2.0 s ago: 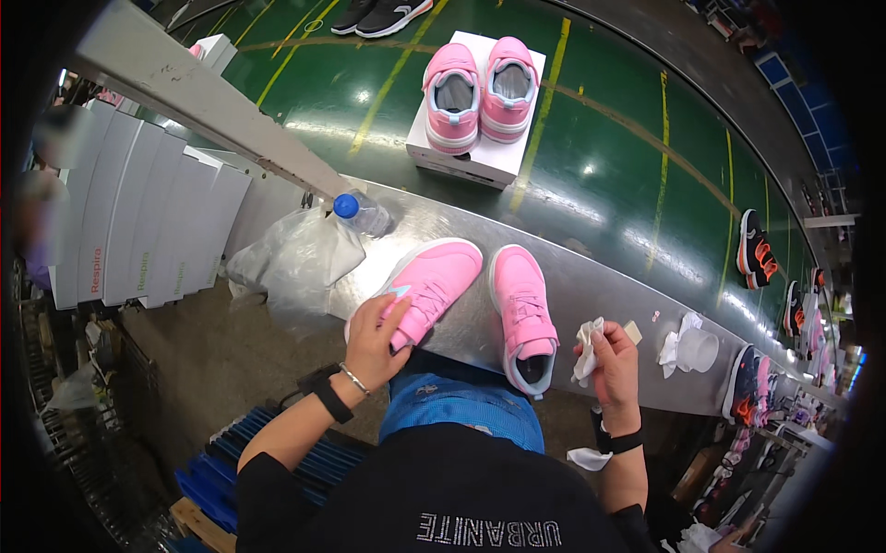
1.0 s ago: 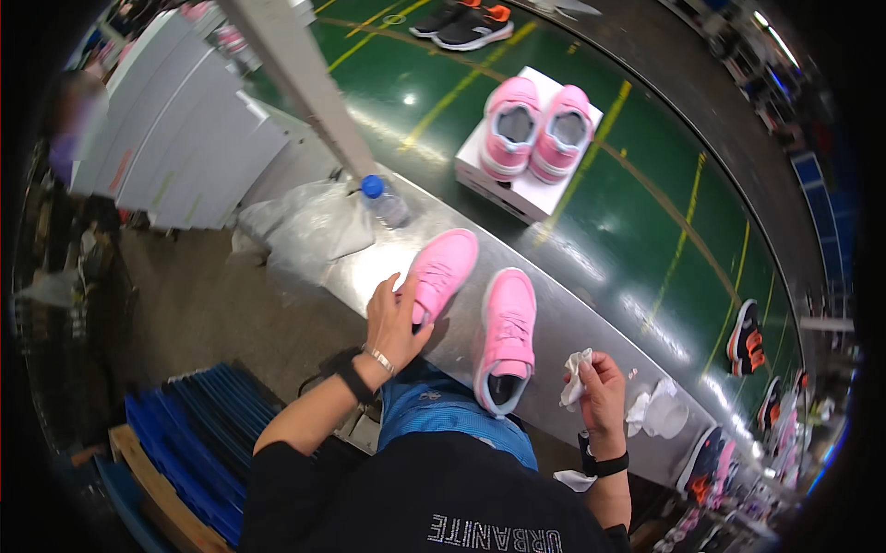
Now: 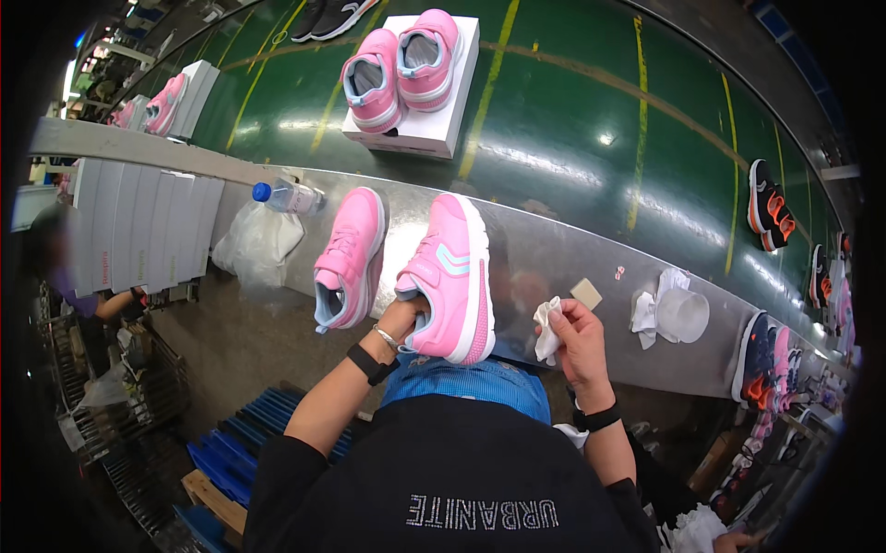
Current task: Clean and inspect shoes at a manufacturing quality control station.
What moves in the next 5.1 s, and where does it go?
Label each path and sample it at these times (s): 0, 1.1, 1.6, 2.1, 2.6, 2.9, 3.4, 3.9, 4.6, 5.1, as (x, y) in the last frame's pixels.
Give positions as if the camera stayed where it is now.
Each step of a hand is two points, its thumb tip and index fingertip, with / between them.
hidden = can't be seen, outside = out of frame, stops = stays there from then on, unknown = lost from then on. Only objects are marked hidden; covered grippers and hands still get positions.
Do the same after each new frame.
pink sneaker (right foot): (448, 279) (446, 310) (445, 320) (442, 312) (465, 279) (462, 278) (459, 262) (456, 260) (454, 260) (448, 260)
small crumpled white cloth: (547, 329) (481, 319) (474, 352) (469, 359) (531, 327) (538, 307) (527, 312) (547, 264) (536, 262) (527, 282)
left hand: (430, 309)/(438, 288) (422, 334)/(428, 320) (422, 350)/(427, 332) (421, 339)/(424, 321) (433, 302)/(445, 291) (428, 304)/(439, 289) (417, 287)/(422, 272) (411, 283)/(416, 265) (400, 278)/(421, 254) (392, 272)/(411, 248)
right hand: (552, 312)/(550, 310) (481, 309)/(488, 306) (475, 342)/(480, 339) (474, 349)/(481, 349) (535, 319)/(539, 318) (539, 299)/(543, 301) (530, 305)/(533, 302) (550, 257)/(552, 258) (538, 249)/(537, 246) (531, 263)/(533, 258)

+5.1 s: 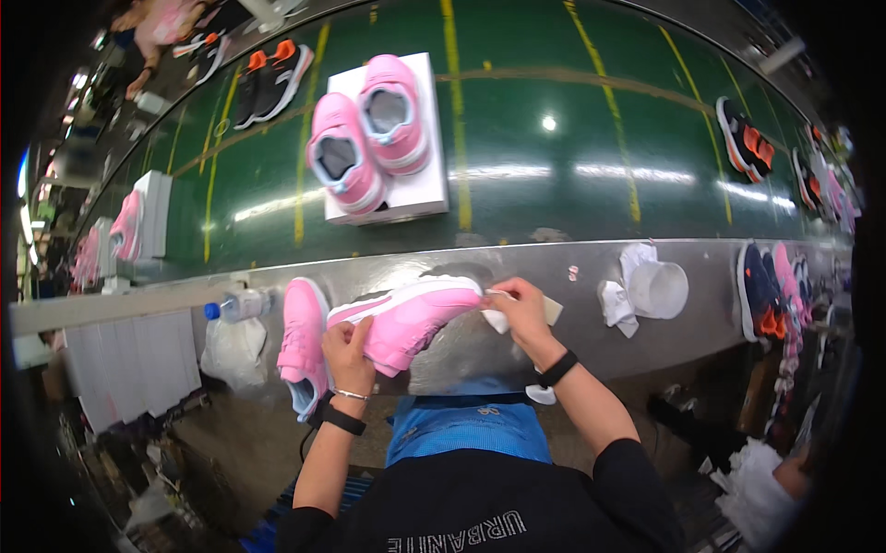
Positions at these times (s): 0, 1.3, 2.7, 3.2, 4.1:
pink sneaker (left foot): (305, 344) (296, 344) (275, 321) (272, 322) (298, 294)
pink sneaker (right foot): (407, 318) (380, 323) (356, 311) (349, 317) (318, 314)
small crumpled white cloth: (494, 314) (315, 345) stops
left hand: (360, 343)/(369, 317) (320, 415)/(299, 391) (258, 345)/(273, 309) (255, 348)/(270, 311) (296, 352)/(294, 340)
right hand: (492, 293)/(494, 288) (441, 356)/(441, 328) (368, 353)/(358, 302) (369, 367)/(359, 320) (315, 348)/(323, 322)

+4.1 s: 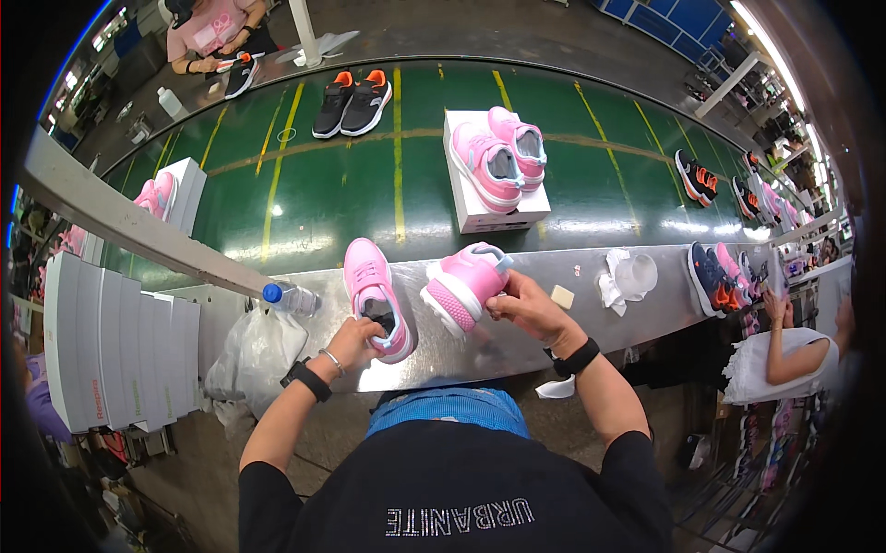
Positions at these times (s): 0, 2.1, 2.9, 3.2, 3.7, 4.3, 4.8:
pink sneaker (left foot): (375, 297) (579, 158) (560, 159) (560, 159) (560, 159) hidden hidden
pink sneaker (right foot): (465, 286) (608, 151) (589, 164) (589, 164) (589, 164) hidden hidden
left hand: (379, 354)/(379, 339) (462, 323)/(459, 305) (346, 439)/(340, 421) (359, 445)/(352, 428) (376, 444)/(373, 426) (363, 431)/(364, 417) (285, 448)/(276, 435)
right hand: (489, 302)/(482, 287) (599, 172)/(603, 159) unknown

